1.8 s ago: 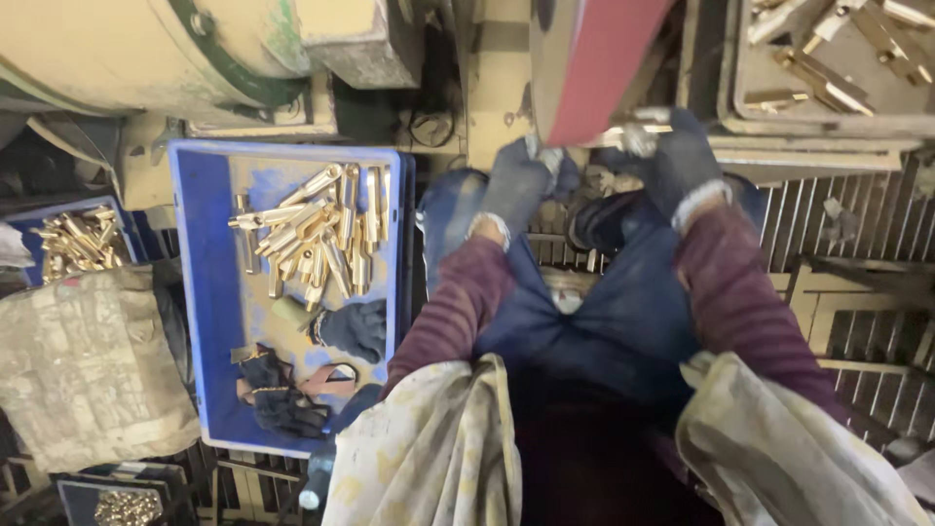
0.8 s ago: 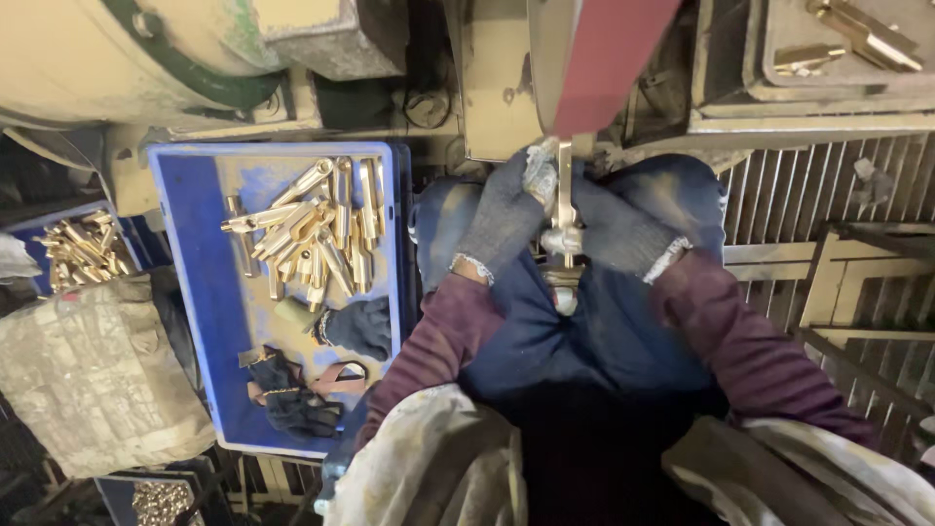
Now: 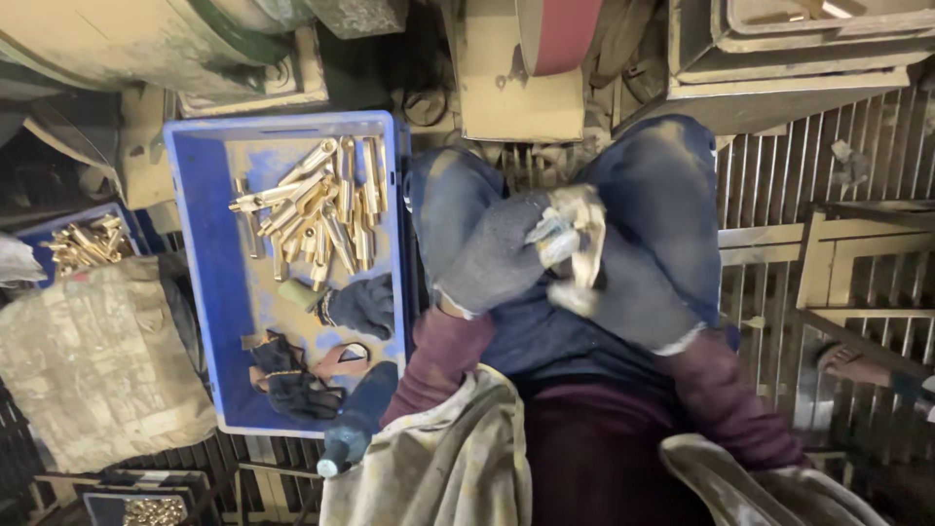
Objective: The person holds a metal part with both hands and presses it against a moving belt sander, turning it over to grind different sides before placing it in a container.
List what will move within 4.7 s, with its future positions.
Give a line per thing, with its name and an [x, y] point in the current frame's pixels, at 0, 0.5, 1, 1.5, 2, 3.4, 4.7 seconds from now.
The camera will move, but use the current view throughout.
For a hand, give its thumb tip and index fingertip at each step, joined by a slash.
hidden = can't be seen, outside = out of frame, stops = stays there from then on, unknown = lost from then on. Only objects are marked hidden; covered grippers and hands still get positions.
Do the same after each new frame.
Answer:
brass metal part: [584, 245] [565, 138] [547, 151] hidden hidden hidden hidden
brass metal part: hidden hidden hidden hidden hidden [539, 83] [590, 62]
left hand: [578, 230]/[577, 204] [545, 106]/[552, 85] [526, 117]/[536, 112] [305, 173]/[287, 171] [355, 203]/[301, 187] [526, 32]/[518, 36] [527, 73]/[536, 73]
right hand: [551, 269]/[561, 221] [543, 164]/[539, 134] [535, 174]/[529, 143] outside outside [557, 131]/[558, 111] [611, 64]/[611, 49]

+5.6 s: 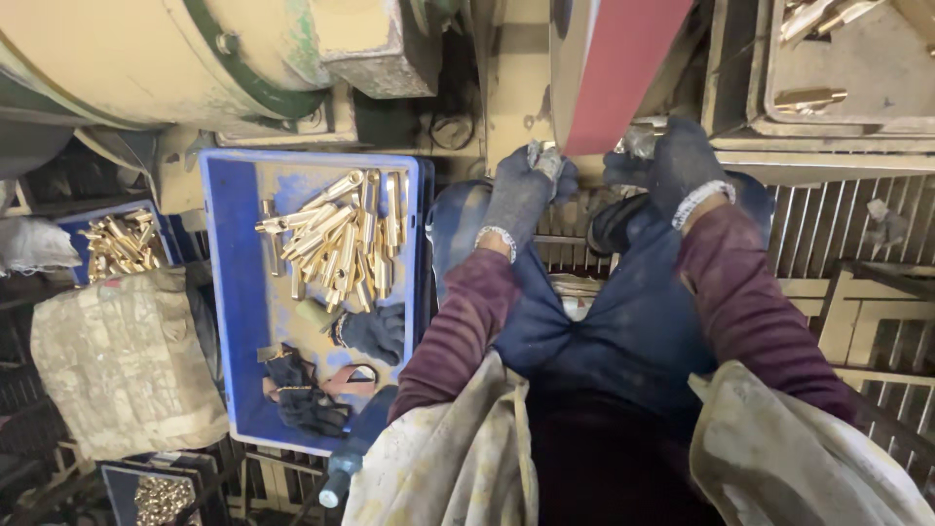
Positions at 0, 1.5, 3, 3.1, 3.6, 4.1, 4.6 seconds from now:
brass metal part: [602, 149] [649, 318] [598, 331] [596, 241] [569, 182] [375, 302] hidden
left hand: [558, 153]/[566, 154] [585, 326]/[587, 277] [583, 300]/[610, 265] [583, 222]/[599, 199] [551, 163]/[569, 154] [388, 276]/[370, 262] [450, 247]/[433, 223]
right hand: [624, 153]/[646, 129] [658, 336]/[712, 304] [579, 311]/[588, 269] [576, 275]/[579, 236] [557, 185]/[545, 191] [802, 116]/[805, 91] outside

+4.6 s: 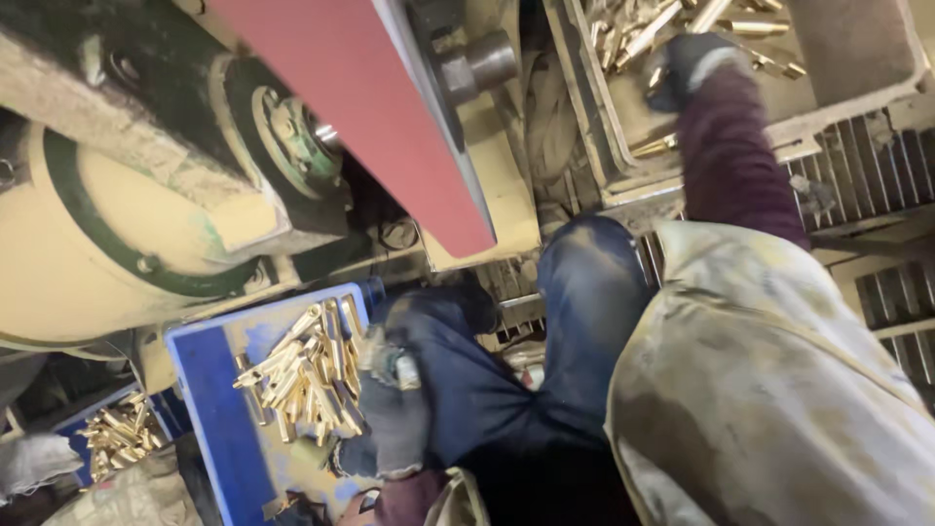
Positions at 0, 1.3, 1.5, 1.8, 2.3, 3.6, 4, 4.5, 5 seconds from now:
brass metal part: [657, 76] [469, 268] [471, 261] [497, 293] [507, 238] [508, 240] [510, 245] [515, 256] [491, 301]
left hand: [396, 364]/[378, 345] [437, 243]/[435, 228] [442, 235]/[447, 245] [453, 328]/[444, 297] [458, 265]/[464, 260] [471, 268]/[479, 267] [481, 264]/[487, 263] [481, 281]/[487, 276] [477, 296]/[481, 281]
right hand: [640, 79]/[655, 46] [493, 298]/[494, 280] [504, 296]/[512, 275] [530, 292]/[531, 263] [518, 232]/[521, 210] [518, 255]/[527, 220] [528, 257]/[546, 219] [533, 286]/[554, 244] [475, 350]/[463, 309]

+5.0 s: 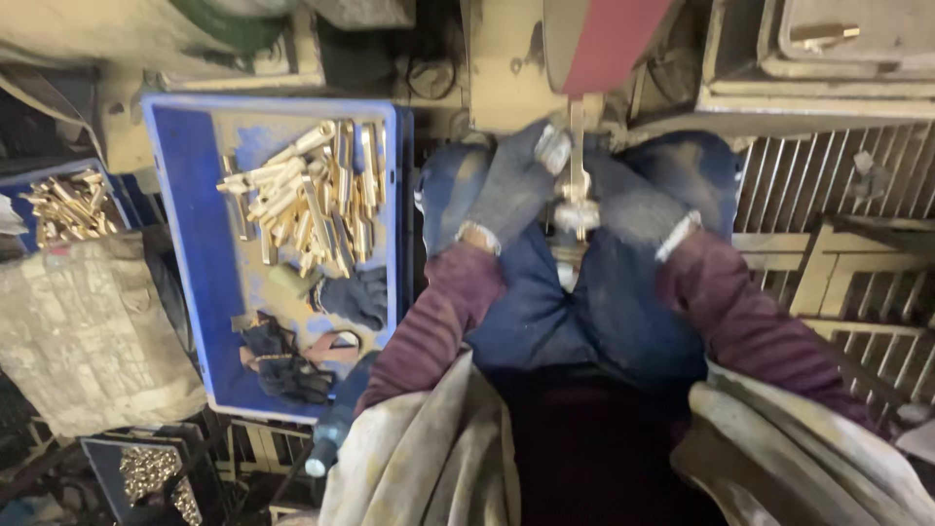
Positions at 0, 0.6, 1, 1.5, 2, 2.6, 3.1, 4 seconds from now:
brass metal part: [577, 165] [587, 200] [607, 196] [577, 144] [626, 296] [577, 204] [443, 289] hidden
left hand: [559, 156]/[568, 140] [595, 192]/[578, 167] [586, 193]/[597, 164] [567, 116]/[581, 118] [601, 300]/[625, 248] [582, 206]/[594, 170] [444, 273]/[448, 228] [460, 240]/[439, 188]
right hand: [549, 213]/[538, 166] [574, 235]/[578, 205] [574, 252]/[580, 203] [557, 157]/[553, 163] [588, 286]/[614, 256] [555, 228]/[565, 189] [677, 214]/[676, 181] outside

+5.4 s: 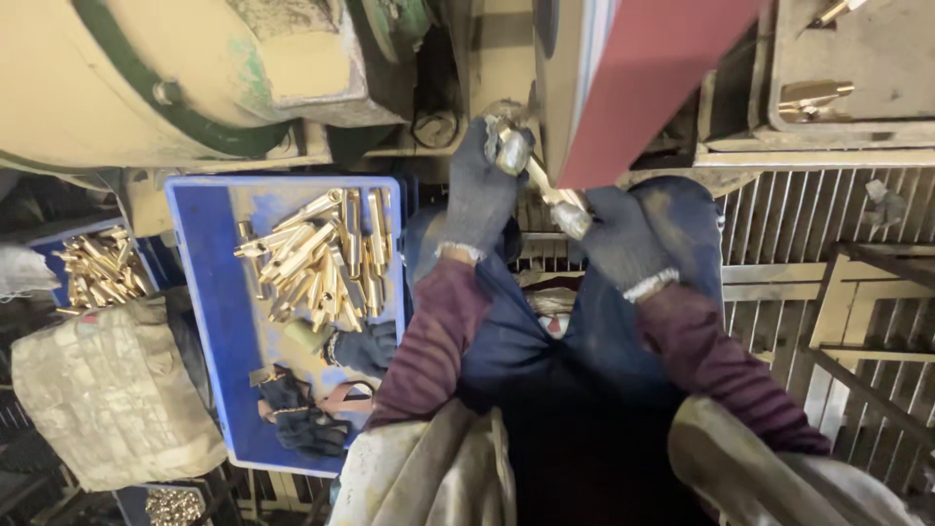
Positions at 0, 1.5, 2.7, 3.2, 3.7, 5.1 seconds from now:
brass metal part: [539, 175] [589, 168] [615, 161] [614, 164] [631, 174] [578, 206]
left hand: [524, 137]/[519, 117] [530, 191]/[539, 186] [545, 185]/[553, 180] [562, 179]/[569, 178] [573, 185]/[581, 185] [563, 178]/[562, 167]
right hand: [561, 210]/[562, 196] [616, 182]/[621, 156] [621, 174]/[635, 144] [637, 178]/[647, 146] [649, 178]/[667, 150] [567, 236]/[564, 218]

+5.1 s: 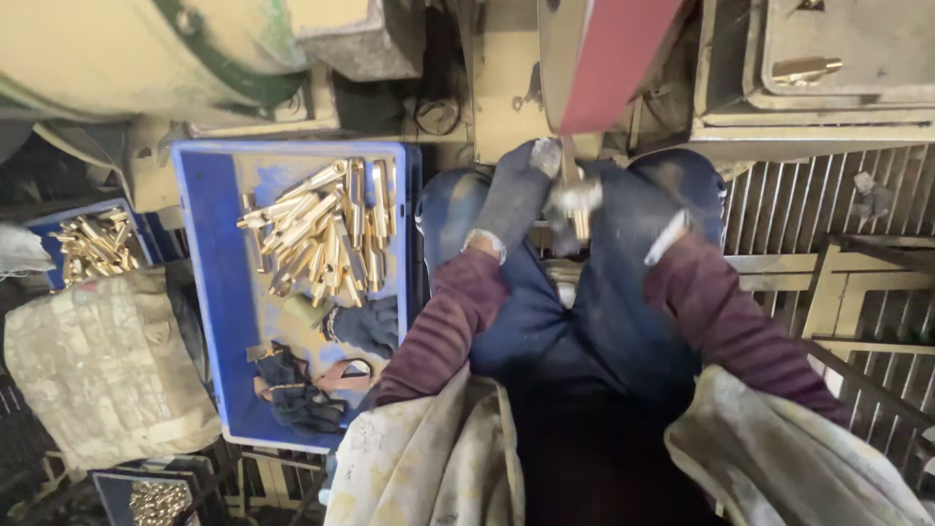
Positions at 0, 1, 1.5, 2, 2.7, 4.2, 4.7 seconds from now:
brass metal part: [573, 183] [558, 182] [576, 187] [331, 277] hidden hidden hidden
brass metal part: [805, 69] [805, 69] [805, 69] [805, 69] [826, 50] [558, 142] [556, 129]
left hand: [558, 154]/[557, 145] [545, 153]/[556, 137] [550, 165]/[554, 154] [326, 237]/[298, 231] [454, 218]/[443, 182] [517, 114]/[509, 82] [538, 75]/[534, 79]
right hand: [562, 211]/[560, 195] [537, 219]/[533, 179] [549, 217]/[550, 177] [839, 29]/[871, 9] [835, 64]/[833, 32] [559, 179]/[569, 141] [569, 156]/[573, 163]

